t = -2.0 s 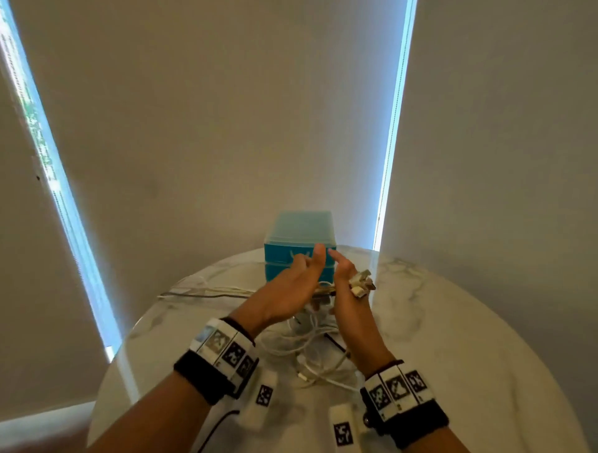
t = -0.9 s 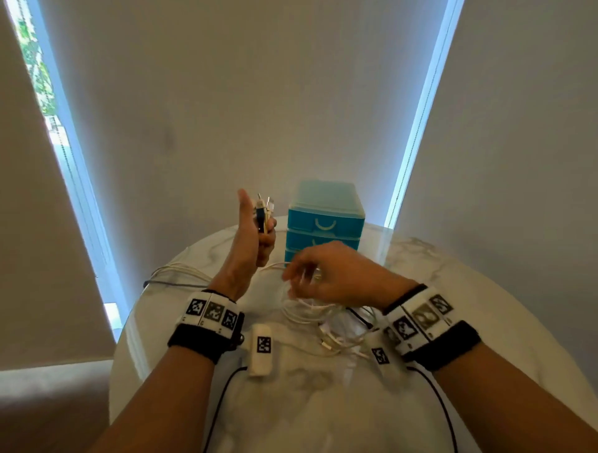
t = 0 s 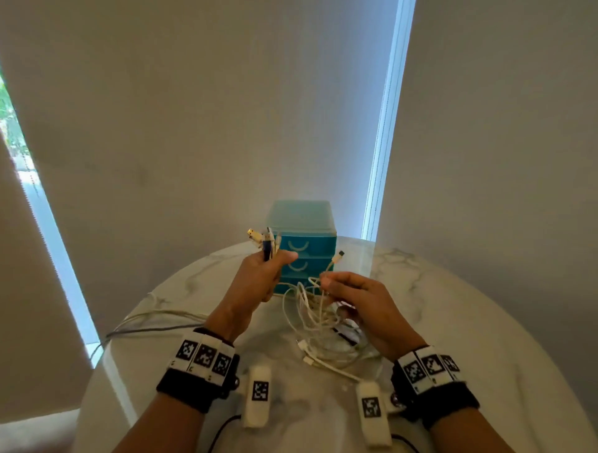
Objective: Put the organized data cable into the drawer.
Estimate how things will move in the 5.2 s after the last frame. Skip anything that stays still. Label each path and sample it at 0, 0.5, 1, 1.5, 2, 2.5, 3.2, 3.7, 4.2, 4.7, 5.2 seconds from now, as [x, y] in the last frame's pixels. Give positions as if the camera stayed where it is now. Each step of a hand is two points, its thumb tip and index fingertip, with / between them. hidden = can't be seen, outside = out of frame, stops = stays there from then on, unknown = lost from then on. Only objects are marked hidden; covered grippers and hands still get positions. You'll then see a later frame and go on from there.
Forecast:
bundle of data cables with gathered plugs: [266, 247] [266, 273] [234, 243] [224, 234] [280, 243] [247, 242] [290, 252] [221, 247] [198, 244] [194, 220] [254, 196]
tangle of white cables with black tie: [322, 322] [337, 323] [327, 320] [321, 327] [327, 339] [319, 329] [322, 332] [318, 331] [318, 331] [321, 331] [319, 326]
thin pinkish-white data cable: [329, 267] [364, 291] [289, 259] [291, 244] [345, 271] [343, 280] [326, 253] [290, 251] [289, 247] [298, 293] [317, 174]
left hand: [292, 255]/[287, 264] [289, 287]/[288, 281] [269, 238]/[269, 241] [258, 227]/[268, 222] [320, 264]/[329, 265] [280, 237]/[283, 244] [318, 258]/[320, 252] [235, 232]/[253, 239] [204, 225]/[225, 237] [225, 200]/[231, 216] [293, 191]/[298, 205]
right hand: [327, 282]/[322, 279] [378, 287]/[377, 296] [370, 257]/[388, 256] [332, 262]/[359, 237] [276, 296]/[282, 294] [361, 265]/[345, 262] [353, 265]/[349, 246] [338, 257]/[321, 254] [352, 260]/[351, 264] [346, 237]/[347, 234] [322, 211]/[326, 204]

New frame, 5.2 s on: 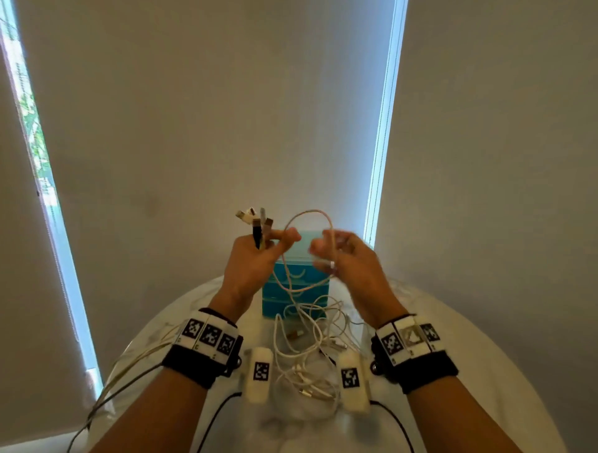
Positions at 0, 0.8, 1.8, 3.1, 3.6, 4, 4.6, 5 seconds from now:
bundle of data cables with gathered plugs: [259, 230] [265, 249] [252, 272] [245, 283] [235, 261] [221, 251] [231, 236] [173, 214]
tangle of white cables with black tie: [313, 346] [316, 352] [314, 361] [311, 352] [306, 348] [310, 353] [302, 353] [298, 347]
thin pinkish-white data cable: [313, 212] [381, 233] [323, 285] [346, 255] [376, 256] [309, 260] [273, 258] [325, 226]
left hand: [292, 227]/[296, 238] [305, 250]/[302, 245] [289, 268]/[286, 267] [270, 276]/[270, 290] [264, 251]/[274, 261] [260, 246]/[262, 255] [268, 239]/[271, 254] [196, 200]/[210, 222]
right hand: [317, 244]/[321, 237] [332, 212]/[317, 222] [308, 297]/[308, 291] [391, 250]/[378, 241] [327, 234]/[305, 234] [305, 279]/[295, 266] [267, 254]/[275, 264] [365, 221]/[357, 217]

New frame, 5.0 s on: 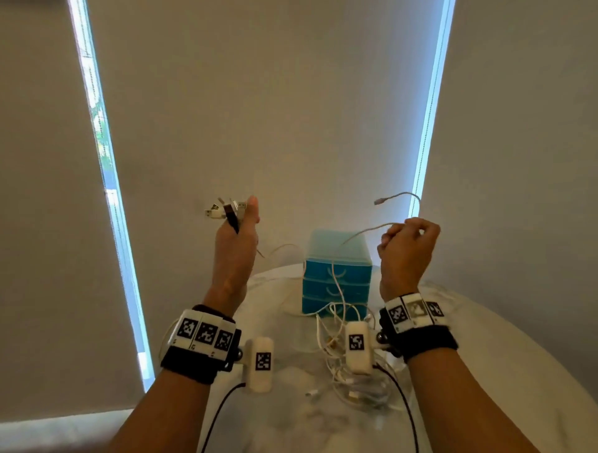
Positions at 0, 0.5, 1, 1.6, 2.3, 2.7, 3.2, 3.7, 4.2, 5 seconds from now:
bundle of data cables with gathered plugs: [231, 214] [242, 227] [278, 211] [252, 212] [335, 298] [335, 295] [281, 255] [307, 279] [323, 300] [302, 288]
tangle of white cables with black tie: [344, 346] [341, 362] [341, 362] [341, 362] [341, 362] [341, 362] [341, 362] [367, 349] [362, 354] [357, 347]
thin pinkish-white data cable: [374, 228] [257, 301] [283, 298] hidden hidden hidden hidden hidden hidden hidden
left hand: [252, 201]/[263, 222] [252, 226]/[265, 241] [288, 211]/[301, 228] [262, 210]/[275, 230] [346, 307]/[352, 289] [342, 304]/[345, 303] [291, 261]/[292, 271] [332, 281]/[321, 290] [350, 313]/[348, 315] [325, 288]/[326, 292]
right hand: [414, 223]/[406, 219] [325, 264]/[311, 262] [285, 329]/[294, 318] [287, 255]/[271, 242] [347, 288]/[352, 281] [347, 284]/[350, 265] [319, 354]/[320, 332] [371, 297]/[365, 296] [362, 300]/[355, 305] [374, 297]/[368, 295]

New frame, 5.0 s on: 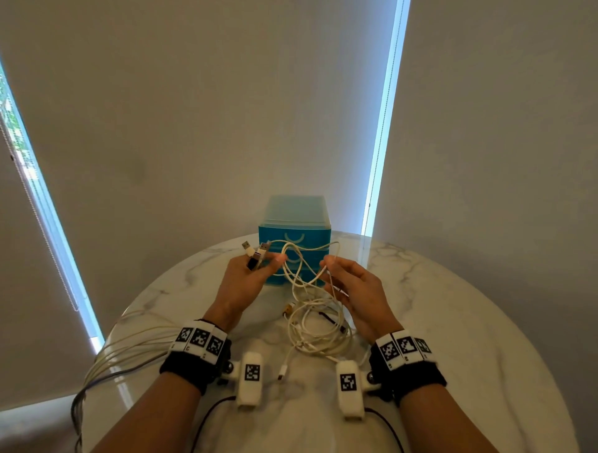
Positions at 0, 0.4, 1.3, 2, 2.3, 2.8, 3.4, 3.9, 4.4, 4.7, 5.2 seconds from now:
bundle of data cables with gathered plugs: [256, 257] [241, 254] [255, 248] [259, 254] [269, 259] [277, 267] [270, 258] [280, 268] [244, 244] [254, 243] [259, 263]
tangle of white cables with black tie: [315, 313] [315, 307] [300, 314] [315, 315] [318, 319] [318, 322] [319, 323] [325, 328] [308, 322] [293, 335] [303, 324]
white data cable with yellow tie: [289, 309] [297, 296] hidden [309, 264] [313, 266] [309, 272] [351, 231] [329, 262] [337, 257] [287, 284] [371, 233]
left hand: [281, 255]/[283, 259] [262, 255]/[263, 266] [285, 249]/[288, 255] [287, 251]/[289, 264] [301, 271]/[297, 263] [305, 279]/[301, 283] [288, 246]/[293, 283] [302, 267]/[304, 295] [273, 235]/[283, 244] [282, 238]/[294, 244] [285, 266]/[281, 274]
right hand: [332, 261]/[327, 260] [370, 215]/[361, 207] [307, 230]/[305, 222] [329, 245]/[323, 250] [349, 246]/[335, 248] [328, 254]/[333, 248] [340, 245]/[352, 243] [327, 265]/[320, 263] [326, 255]/[338, 247] [283, 280]/[281, 272] [375, 234]/[364, 236]

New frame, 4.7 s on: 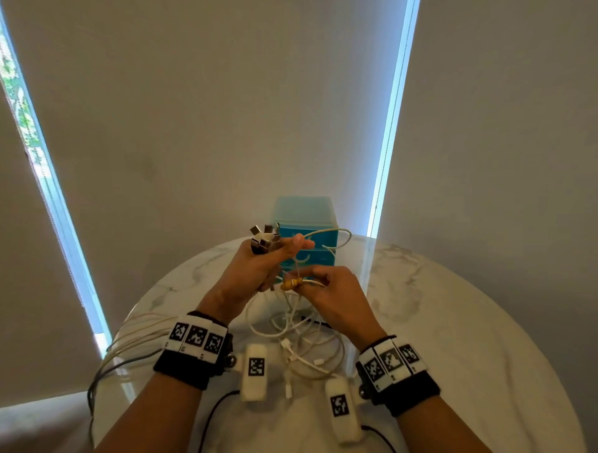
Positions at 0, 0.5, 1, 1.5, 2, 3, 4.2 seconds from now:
bundle of data cables with gathered plugs: [263, 241] [267, 262] [282, 256] [244, 236] [247, 235] [217, 224] [223, 233]
tangle of white cables with black tie: [304, 332] [312, 321] [313, 330] [304, 320] [285, 321] stops
white data cable with yellow tie: [294, 282] [378, 233] [369, 242] [336, 263] [356, 233] [251, 257] [239, 269]
left hand: [290, 236]/[302, 243] [292, 265]/[288, 273] [313, 262]/[309, 265] [280, 229]/[279, 241] [281, 223]/[283, 232] [237, 204]/[250, 232] [194, 205]/[231, 238]
right hand: [290, 278]/[288, 270] [383, 235]/[372, 236] [361, 236]/[344, 240] [336, 280]/[328, 280] [347, 237]/[341, 242] [284, 242]/[280, 236] [305, 279]/[305, 267]

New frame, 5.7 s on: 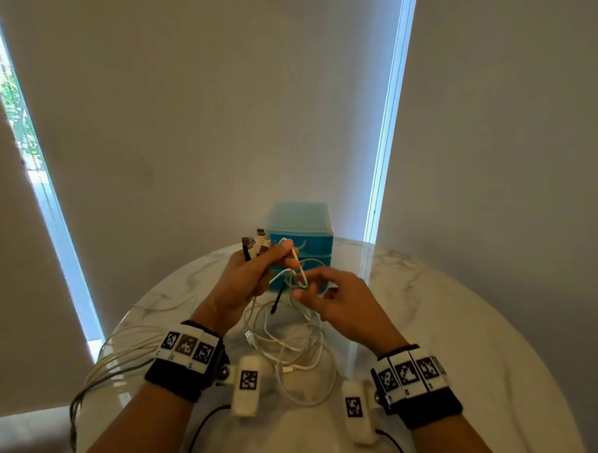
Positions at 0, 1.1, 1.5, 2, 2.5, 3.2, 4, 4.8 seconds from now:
bundle of data cables with gathered plugs: [255, 248] [263, 264] [233, 245] [242, 245] [283, 282] [257, 253] [244, 246] [244, 245]
tangle of white cables with black tie: [290, 336] [311, 318] [327, 357] stops
thick white data cable: [297, 271] [318, 242] [299, 226] [290, 263] [320, 250] [292, 248] [298, 252] [357, 282]
left hand: [283, 242]/[292, 254] [293, 269]/[281, 290] [261, 236]/[264, 248] [273, 239]/[276, 252] [311, 308]/[308, 297] [288, 250]/[290, 272] [268, 230]/[279, 248] [262, 228]/[275, 250]
right hand: [297, 289]/[298, 278] [383, 247]/[384, 259] [373, 250]/[365, 244] [291, 289]/[290, 272] [372, 238]/[358, 235] [339, 252]/[325, 248] [319, 263]/[318, 266] [375, 242]/[359, 240]

